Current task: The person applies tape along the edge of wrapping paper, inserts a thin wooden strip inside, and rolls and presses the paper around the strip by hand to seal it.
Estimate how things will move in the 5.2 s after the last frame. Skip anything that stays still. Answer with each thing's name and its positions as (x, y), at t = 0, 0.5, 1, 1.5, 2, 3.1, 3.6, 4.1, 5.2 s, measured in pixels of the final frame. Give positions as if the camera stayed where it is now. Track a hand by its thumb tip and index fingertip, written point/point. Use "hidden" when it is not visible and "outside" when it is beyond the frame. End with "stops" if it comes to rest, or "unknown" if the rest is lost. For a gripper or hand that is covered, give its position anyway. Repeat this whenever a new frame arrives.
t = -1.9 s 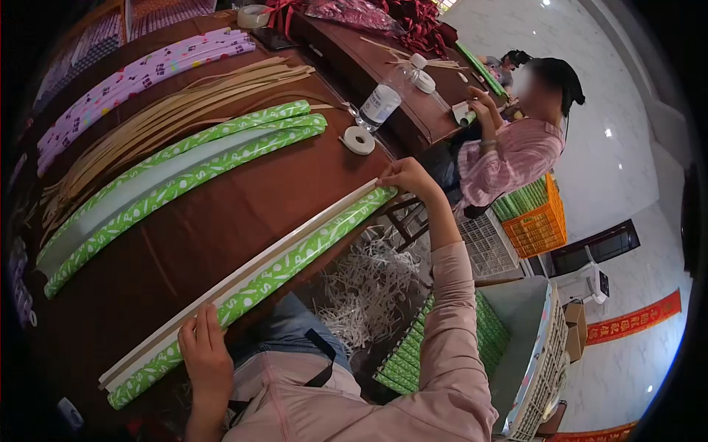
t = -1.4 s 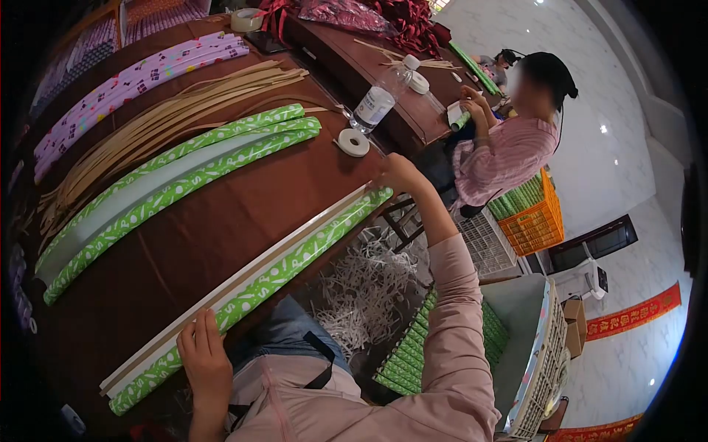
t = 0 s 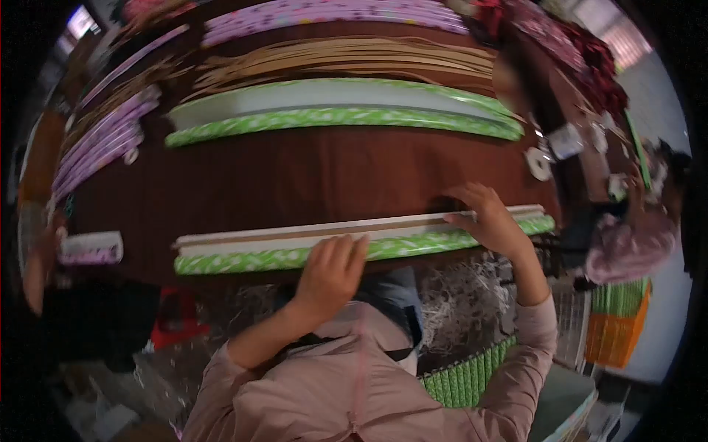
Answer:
green patterned wrapping paper: (371, 244) (355, 248) (363, 256) (377, 258) (377, 261) (375, 260) (386, 259) (398, 259) (400, 259)
thin wooden strip: (365, 229) (342, 234) (360, 248) hidden hidden hidden hidden hidden hidden
left hand: (352, 265)/(362, 237) (353, 272)/(363, 246) (351, 272)/(365, 258) (369, 281)/(380, 252) (355, 271)/(373, 242) (348, 271)/(371, 237) (351, 267)/(372, 239) stops
right hand: (455, 215)/(453, 195) (434, 235)/(434, 231) (437, 260)/(433, 246) (431, 277)/(423, 257) (419, 284)/(416, 269) (385, 271)/(374, 281) (409, 291)/(396, 275) (477, 254)/(469, 265) (500, 251)/(490, 261)

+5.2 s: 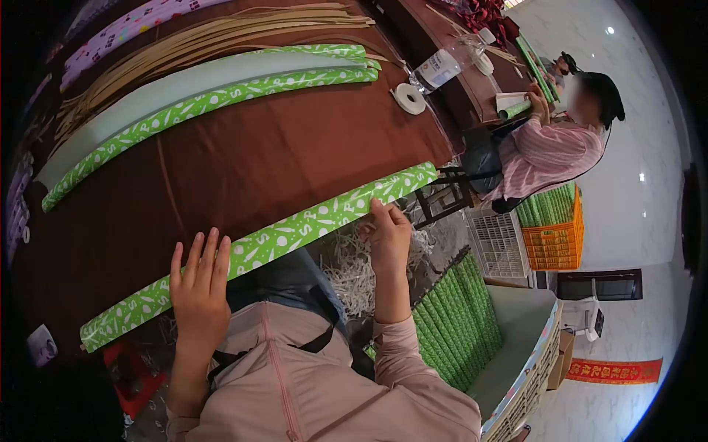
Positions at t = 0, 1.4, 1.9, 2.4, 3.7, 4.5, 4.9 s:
green patterned wrapping paper: (263, 246) (277, 239) (281, 235) (284, 231) (262, 229) (230, 238) (195, 251)
left hand: (211, 270)/(222, 238) (207, 274)/(221, 237) (204, 271)/(218, 235) (202, 273)/(218, 233) (182, 274)/(189, 243) (186, 266)/(185, 233) (194, 267)/(191, 232)
right hand: (381, 201)/(373, 215) (410, 185)/(404, 192) (409, 196)/(403, 195) (432, 200)/(417, 195) (426, 170)/(422, 173) (309, 236)/(309, 218) (255, 238)/(235, 216)

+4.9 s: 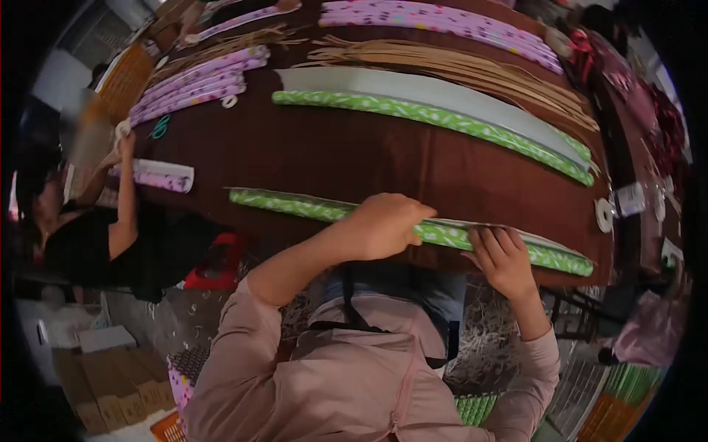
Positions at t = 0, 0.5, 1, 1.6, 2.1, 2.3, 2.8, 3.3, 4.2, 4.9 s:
green patterned wrapping paper: (423, 230) (416, 229) (415, 233) (415, 247) (422, 250) (451, 253) (457, 252) (471, 257) (482, 251) (485, 250)
left hand: (416, 240)/(430, 215) (400, 235)/(414, 225) (413, 256)/(428, 226) (429, 275)/(443, 244) (425, 266)/(445, 246) (425, 261)/(444, 245) unknown
right hand: (468, 253)/(472, 228) (470, 252)/(472, 230) (474, 256)/(486, 248) (521, 262)/(502, 273) (549, 278)/(534, 283) (583, 293)/(574, 294) (604, 279)/(595, 280) (601, 272)/(593, 277) (604, 266)/(598, 268) (592, 273)/(589, 278)

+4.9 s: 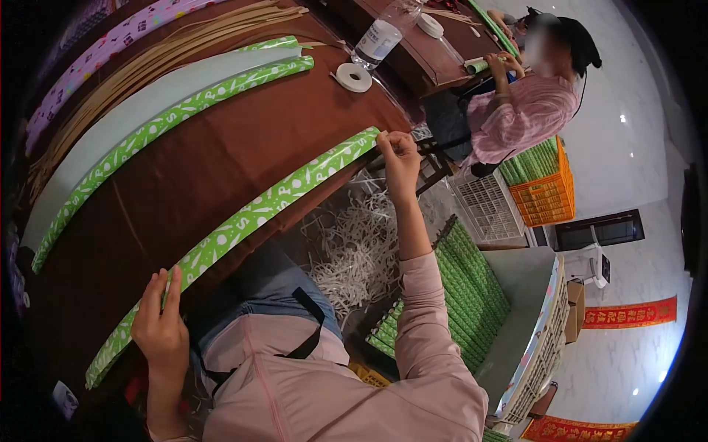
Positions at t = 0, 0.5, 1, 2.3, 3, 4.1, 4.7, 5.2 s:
green patterned wrapping paper: (226, 236) (225, 235) (207, 244) (199, 248) (199, 247) (220, 230) stops
left hand: (164, 299)/(174, 269) (161, 297)/(171, 267) (177, 292)/(164, 256) (177, 270)/(148, 238) (176, 270)/(149, 237) (203, 236)/(172, 200) stops
right hand: (379, 138)/(381, 144) (374, 139)/(381, 148) (376, 137)/(380, 146) (372, 146)/(393, 131) (243, 228)/(208, 221) (252, 244)/(231, 205) (312, 203)/(318, 150) (360, 167)/(397, 124)

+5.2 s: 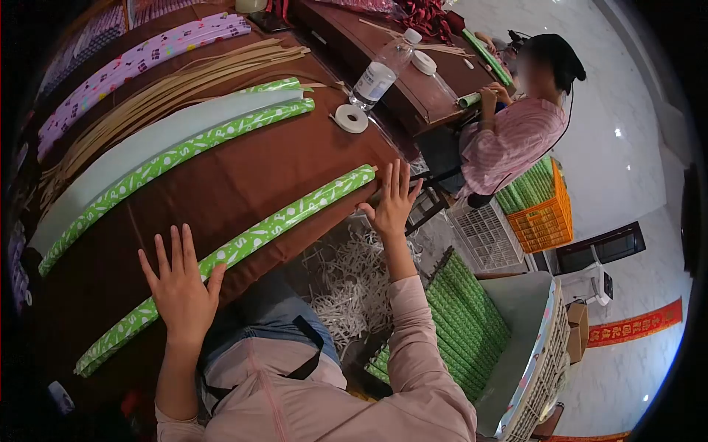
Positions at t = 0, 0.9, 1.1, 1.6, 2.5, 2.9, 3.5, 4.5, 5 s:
green patterned wrapping paper: (226, 255) (212, 263) (216, 261) (218, 260) (213, 263) (215, 260) (200, 271) (196, 276) (201, 268)
left hand: (216, 263)/(182, 226) (218, 263)/(183, 227) (215, 262)/(183, 224) (217, 263)/(183, 226) (218, 262)/(183, 225) (216, 261)/(183, 225) (205, 263)/(177, 225) (247, 322)/(228, 283) (220, 299)/(196, 266)
right hand: (355, 204)/(390, 163) (237, 293)/(222, 243) (240, 294)/(227, 242) (303, 245)/(323, 190) (260, 286)/(258, 229) (317, 228)/(342, 178) (291, 198)/(301, 172) (295, 197)/(299, 173) (215, 292)/(214, 241)

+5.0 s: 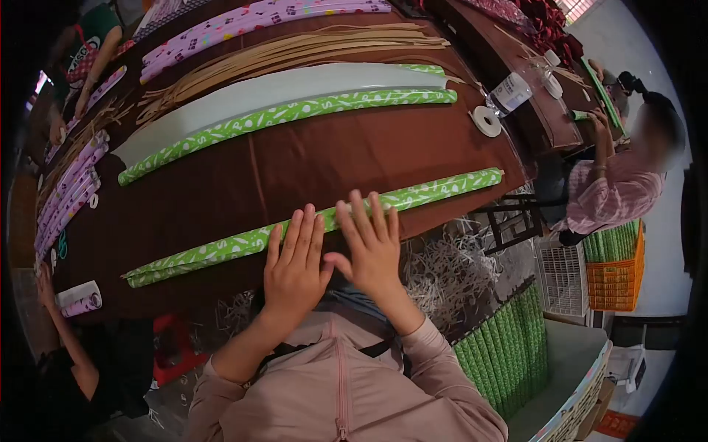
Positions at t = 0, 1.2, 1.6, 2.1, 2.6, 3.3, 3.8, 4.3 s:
green patterned wrapping paper: (321, 221) (326, 219) (333, 217) (338, 216) (294, 227) (269, 240) (269, 245) (267, 250)
left hand: (327, 257)/(317, 217) (328, 253)/(314, 214) (326, 255)/(314, 214) (326, 256)/(313, 216) (328, 240)/(312, 200) (233, 258)/(238, 234) (234, 266)/(233, 242) (238, 269)/(237, 246)
right hand: (329, 248)/(346, 199) (330, 259)/(353, 203) (437, 209)/(472, 176) (452, 184)/(475, 166) (385, 181)/(385, 171) (324, 231)/(313, 200) (310, 248)/(277, 232) (311, 252)/(278, 243)

